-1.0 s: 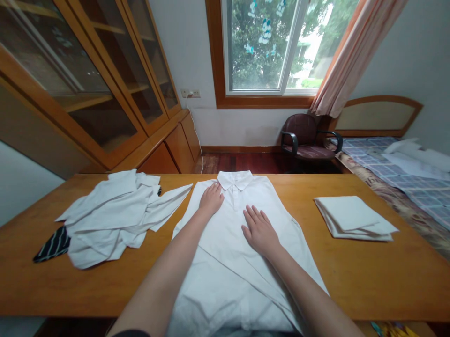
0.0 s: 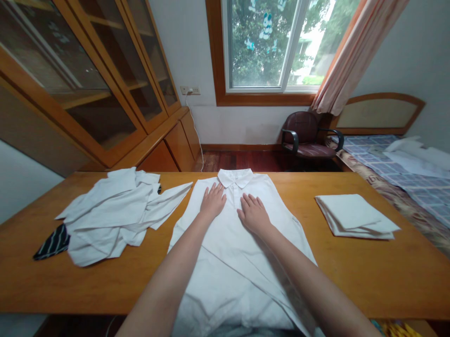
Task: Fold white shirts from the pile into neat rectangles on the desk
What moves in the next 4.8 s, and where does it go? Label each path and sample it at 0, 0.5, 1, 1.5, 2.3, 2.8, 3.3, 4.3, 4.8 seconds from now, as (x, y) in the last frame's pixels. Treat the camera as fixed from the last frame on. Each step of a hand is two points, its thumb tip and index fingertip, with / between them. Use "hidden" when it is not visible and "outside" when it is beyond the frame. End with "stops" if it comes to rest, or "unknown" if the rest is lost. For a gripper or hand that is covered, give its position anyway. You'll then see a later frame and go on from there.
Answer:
left hand: (225, 196)/(225, 186) (224, 194)/(223, 184) (224, 193)/(221, 183) (222, 191)/(218, 182) (231, 204)/(233, 193) (231, 202)/(235, 192) (232, 200)/(233, 188) (209, 207)/(212, 199) (215, 227)/(216, 215)
right hand: (239, 211)/(241, 199) (247, 188)/(248, 180) (248, 186)/(251, 177) (258, 185)/(258, 178) (251, 208)/(251, 196) (242, 203)/(236, 192) (241, 207)/(237, 196) (268, 205)/(265, 196) (266, 227)/(266, 213)

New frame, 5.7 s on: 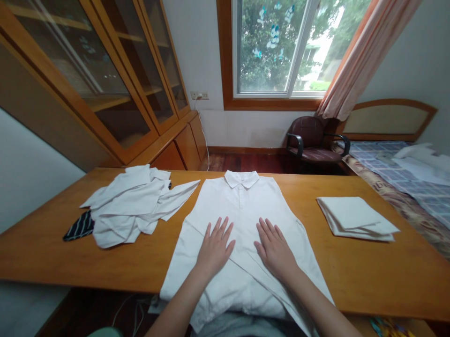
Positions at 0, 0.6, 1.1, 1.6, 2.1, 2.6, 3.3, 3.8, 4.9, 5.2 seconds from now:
white collared shirt: (243, 247) (242, 232) (241, 232) stops
left hand: (233, 242)/(235, 224) (233, 216)/(234, 203) (232, 211)/(233, 199) (225, 212)/(226, 201) (250, 230)/(251, 215) (207, 213)/(200, 202) (236, 227)/(235, 213) (218, 234)/(217, 219) (225, 230)/(228, 217) (216, 231)/(221, 218)
right hand: (257, 243)/(255, 226) (254, 217)/(254, 204) (240, 223)/(240, 209) (261, 229)/(261, 214) (264, 229)/(263, 213) (267, 228)/(268, 213) (254, 224)/(254, 211) (270, 232)/(269, 217) (262, 231)/(261, 215) (267, 235)/(267, 218)

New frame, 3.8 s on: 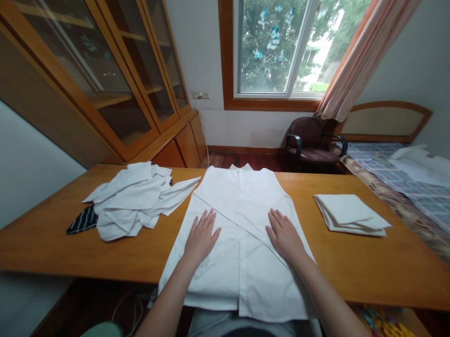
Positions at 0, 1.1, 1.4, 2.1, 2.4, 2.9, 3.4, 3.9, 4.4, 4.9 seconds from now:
left hand: (218, 229)/(217, 214) (225, 225)/(228, 213) (217, 226)/(221, 214) (227, 248)/(236, 236) (228, 249)/(235, 234) (231, 224)/(231, 209) (231, 226)/(231, 211) (231, 232)/(233, 216) stops
right hand: (269, 227)/(268, 214) (261, 226)/(260, 212) (266, 230)/(266, 214) (267, 230)/(267, 216) (266, 228)/(264, 216) (247, 221)/(249, 207) (252, 228)/(252, 213) (254, 234)/(254, 218) stops

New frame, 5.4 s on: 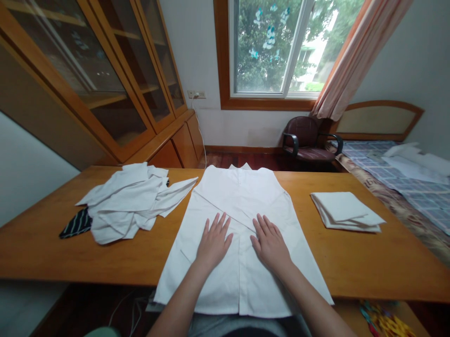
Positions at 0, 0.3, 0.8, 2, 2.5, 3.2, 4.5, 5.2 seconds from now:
white collared shirt: (239, 234) (239, 234) (245, 232) (251, 229) (253, 231) (253, 230) (240, 227) (244, 226)
left hand: (229, 234)/(230, 219) (229, 234)/(230, 219) (235, 236)/(235, 221) (231, 227)/(231, 212) (240, 240)/(237, 223) (217, 210)/(216, 199) (202, 222)/(196, 211) (226, 217)/(226, 205)
right hand: (254, 236)/(254, 220) (256, 232)/(259, 217) (262, 226)/(264, 212) (268, 221)/(269, 210) (271, 222)/(270, 210) (270, 228)/(273, 216) (251, 217)/(253, 204) (257, 209)/(256, 198)

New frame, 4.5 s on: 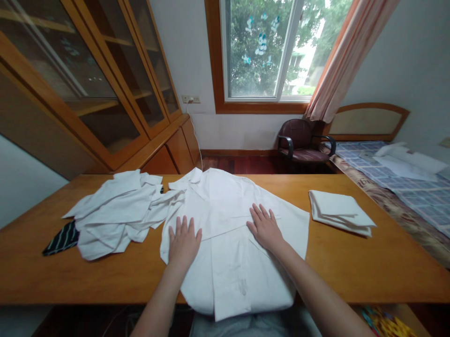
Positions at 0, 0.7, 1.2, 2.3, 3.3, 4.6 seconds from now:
white collared shirt: (238, 234) (241, 233) (248, 236) (258, 236) (255, 235) (251, 235)
stack of folded white shirts: (340, 212) (340, 212) (346, 212) (355, 213) stops
left hand: (198, 230)/(192, 219) (223, 223)/(223, 211) (233, 228)/(231, 214) (228, 220)/(227, 208) (225, 213)/(225, 202) (204, 206)/(208, 196)
right hand: (248, 223)/(250, 209) (254, 214)/(253, 202) (291, 206)/(298, 199) (272, 217)/(273, 206) (270, 213)/(268, 203) (273, 213)/(273, 203)

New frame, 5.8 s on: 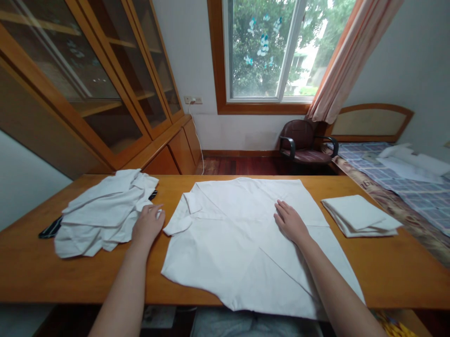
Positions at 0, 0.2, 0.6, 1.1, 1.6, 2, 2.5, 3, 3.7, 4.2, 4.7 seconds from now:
white collared shirt: (253, 237) (253, 237) (253, 237) (255, 234) (255, 235) (255, 235) (255, 235) (255, 235) (249, 235) (256, 236) (262, 237)
left hand: (162, 210)/(162, 205) (185, 207)/(187, 202) (218, 211)/(217, 200) (219, 210)/(218, 200) (202, 205)/(201, 194) (172, 209)/(169, 207) (162, 216)/(162, 214) (182, 214)/(174, 219) (182, 202)/(178, 206) (214, 198)/(208, 203) (228, 210)/(233, 210)
right hand: (276, 215)/(275, 204) (275, 214)/(274, 204) (276, 213)/(274, 203) (283, 212)/(282, 202) (283, 211)/(281, 202) (283, 211)/(281, 202) (284, 212)/(282, 202) (284, 212)/(282, 202) (278, 211)/(275, 203) (241, 222)/(236, 218) unknown

